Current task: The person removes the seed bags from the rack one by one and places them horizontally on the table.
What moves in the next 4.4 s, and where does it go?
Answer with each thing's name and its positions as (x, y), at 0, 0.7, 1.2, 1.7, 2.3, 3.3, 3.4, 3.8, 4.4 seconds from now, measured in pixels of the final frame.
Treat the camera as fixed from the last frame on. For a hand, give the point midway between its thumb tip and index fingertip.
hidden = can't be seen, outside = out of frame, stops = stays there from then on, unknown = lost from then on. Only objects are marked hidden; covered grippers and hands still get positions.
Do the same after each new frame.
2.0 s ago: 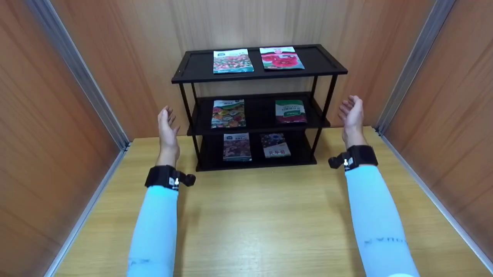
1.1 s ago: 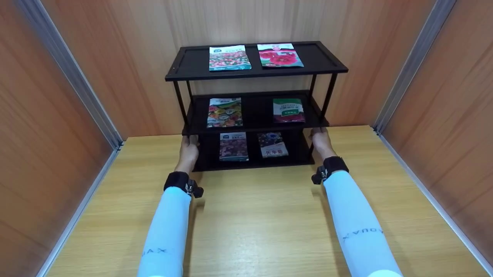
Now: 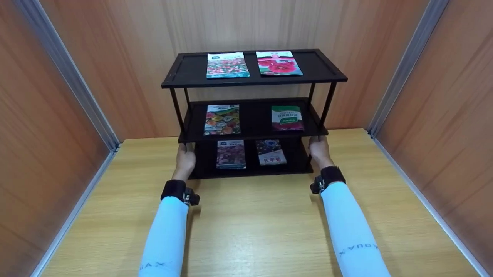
left hand: (184, 135) (184, 135) (184, 136) (183, 135) (184, 136) (186, 150) (189, 159) (221, 161) (255, 99)
right hand: (311, 129) (310, 130) (308, 133) (309, 135) (308, 133) (311, 144) (310, 151) (285, 153) (275, 94)

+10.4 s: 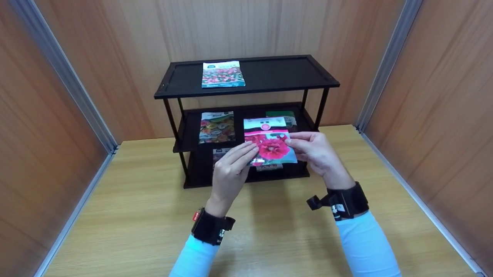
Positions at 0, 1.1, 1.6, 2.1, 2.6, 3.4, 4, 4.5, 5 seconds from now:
red flower seed packet: (270, 142) (254, 148) (254, 147) (251, 144) (248, 143) (253, 159) (254, 148) (248, 145) (248, 150)
left hand: (251, 152) (236, 159) (228, 149) (232, 149) (238, 156) (238, 166) (231, 158) (228, 157) (225, 160)
right hand: (282, 138) (266, 147) (266, 147) (265, 146) (261, 150) (269, 146) (273, 141) (269, 144) (275, 144)

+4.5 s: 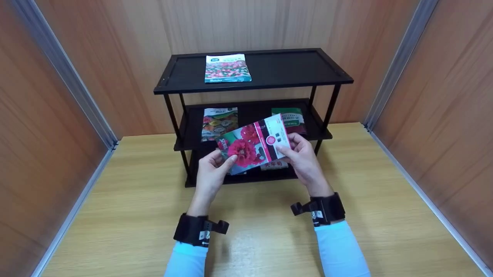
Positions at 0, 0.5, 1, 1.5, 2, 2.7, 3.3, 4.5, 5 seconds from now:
red flower seed packet: (253, 145) (253, 150) (255, 153) (262, 140) (252, 143) (255, 153) (255, 143) stops
right hand: (275, 143) (282, 144) (274, 148) (280, 138) (271, 144) (268, 152) (269, 146) stops

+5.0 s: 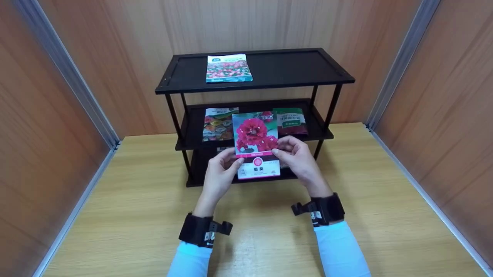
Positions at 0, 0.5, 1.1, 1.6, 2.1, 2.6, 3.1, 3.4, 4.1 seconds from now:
red flower seed packet: (257, 145) (261, 148) (276, 153) (312, 173) (337, 190) (345, 197) stops
left hand: (239, 154) (243, 157) (257, 162) (295, 181) (319, 195) (325, 199) stops
right hand: (271, 147) (277, 146) (292, 150) (324, 169) (346, 186) (353, 194) stops

